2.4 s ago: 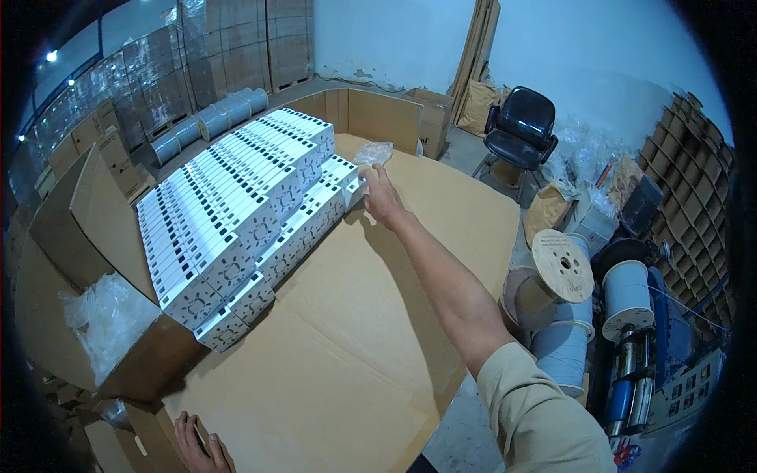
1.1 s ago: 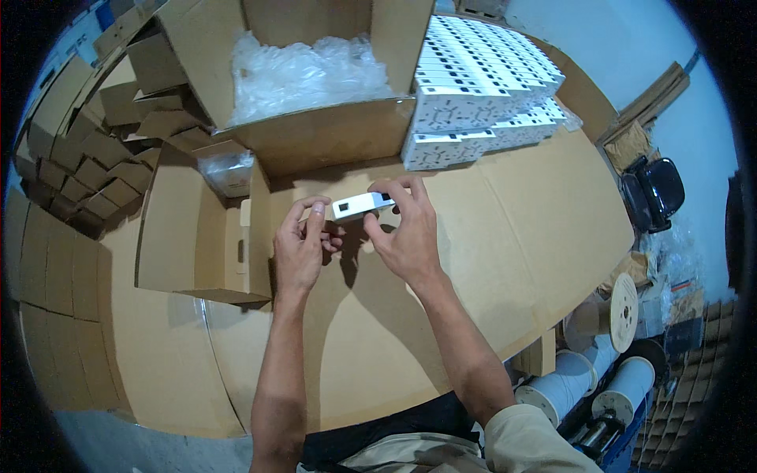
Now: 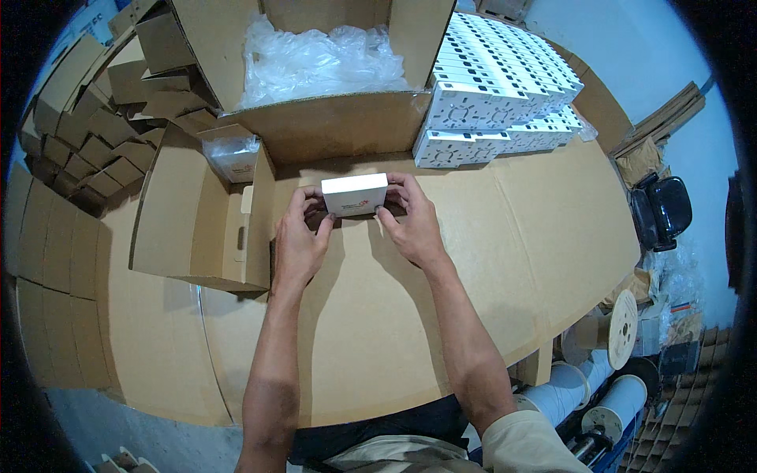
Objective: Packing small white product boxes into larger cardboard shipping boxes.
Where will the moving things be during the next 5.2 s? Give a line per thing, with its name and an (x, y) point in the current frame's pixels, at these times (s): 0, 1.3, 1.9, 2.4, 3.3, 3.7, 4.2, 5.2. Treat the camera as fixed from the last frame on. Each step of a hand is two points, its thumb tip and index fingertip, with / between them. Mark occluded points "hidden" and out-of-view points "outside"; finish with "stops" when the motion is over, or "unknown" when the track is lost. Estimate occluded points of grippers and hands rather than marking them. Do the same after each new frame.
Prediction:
clear plastic bag: hidden hidden outside (358, 227) (376, 250) (353, 254) (340, 247) (363, 253)
left hand: (328, 216)/(320, 194) (352, 64)/(357, 49) outside (330, 229)/(331, 225) (310, 249)/(307, 231) (324, 239)/(326, 247) (290, 235)/(299, 242) (313, 241)/(315, 233)
right hand: (379, 210)/(384, 181) (406, 213)/(404, 194) (401, 206)/(402, 190) (401, 221)/(385, 211) (400, 220)/(400, 222) (373, 238)/(386, 213) (382, 277)/(384, 270) (407, 208)/(394, 206)

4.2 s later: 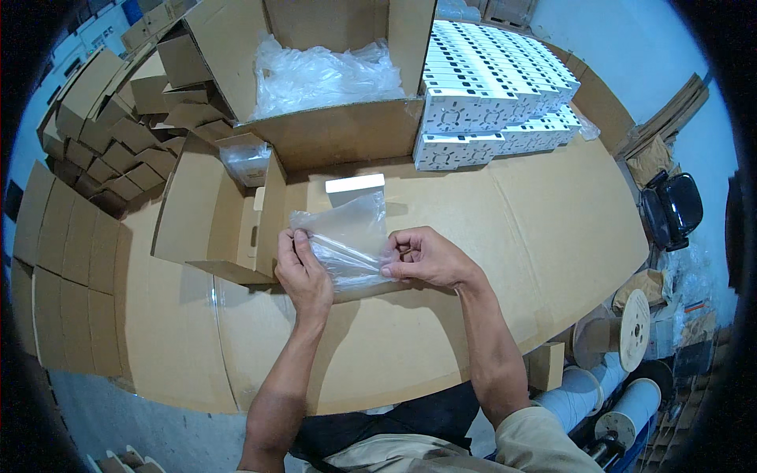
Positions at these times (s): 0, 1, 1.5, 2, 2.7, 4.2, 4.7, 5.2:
clear plastic bag: (344, 244) (365, 248) (356, 255) (375, 242) (368, 260) (363, 254) (355, 261) (360, 265)
left hand: (299, 231)/(308, 240) (319, 237)/(322, 230) (322, 231)/(315, 223) (334, 245)/(336, 238) (320, 232)/(331, 239) (372, 258)/(354, 234) (376, 269)/(361, 241) (381, 278)/(369, 245)
right hand: (383, 272)/(385, 265) (405, 206)/(394, 205) (386, 221)/(381, 228) (412, 207)/(403, 215) (388, 218)/(383, 226) (383, 241)/(383, 229) (369, 251)/(369, 244) (359, 257)/(356, 252)

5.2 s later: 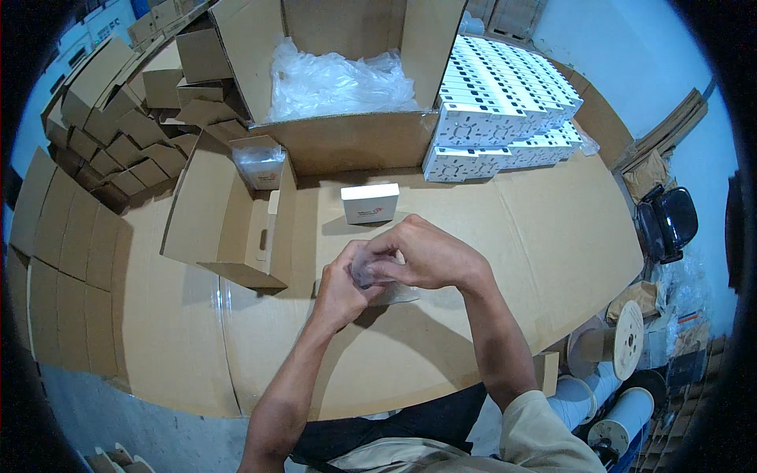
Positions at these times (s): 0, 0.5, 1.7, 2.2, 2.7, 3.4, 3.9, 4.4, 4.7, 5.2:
small white product box with red logo: (369, 203) (369, 203) (369, 198) (392, 167) (381, 191) (372, 221) (357, 222) (361, 238) (365, 255) (368, 229)
clear plastic bag: (370, 272) (365, 269) (362, 248) (362, 252) (363, 251) (368, 250) (360, 244) (361, 244) (363, 247) (369, 224)
left hand: (389, 285)/(378, 252) (388, 286)/(377, 262) (374, 274)/(353, 245) (374, 275)/(354, 245) (374, 275)/(357, 244) (377, 273)/(359, 241) (345, 238)/(347, 237) (348, 237)/(347, 231) (343, 235)/(344, 230) (329, 210)/(348, 208)
right hand: (371, 263)/(367, 259) (380, 268)/(357, 247) (392, 205)/(390, 183) (420, 189)/(431, 178) (414, 196)/(423, 185) (398, 210)/(404, 198) (385, 221)/(383, 216) (381, 226)/(375, 221) (382, 222)/(374, 222) (399, 205)/(384, 205)

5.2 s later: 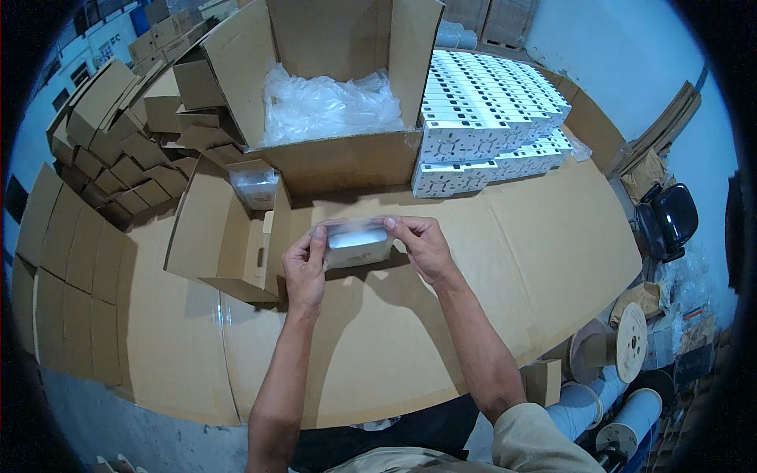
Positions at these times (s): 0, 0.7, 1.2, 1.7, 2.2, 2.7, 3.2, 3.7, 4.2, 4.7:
left hand: (319, 229)/(337, 226) (349, 243)/(347, 232) (340, 233)/(338, 234) (336, 228)/(329, 236) (337, 229)/(329, 230) (339, 230)/(326, 226) (365, 253)/(365, 235) (361, 250)/(350, 228) (357, 245)/(353, 238) (352, 292)/(323, 257)
right hand: (385, 222)/(371, 223) (374, 244)/(368, 232) (377, 233)/(385, 237) (379, 223)/(383, 217) (376, 251)/(365, 235) (374, 248)/(368, 230) (375, 248)/(370, 230) (376, 251)/(371, 234) (379, 244)/(371, 225) (377, 245)/(369, 227)

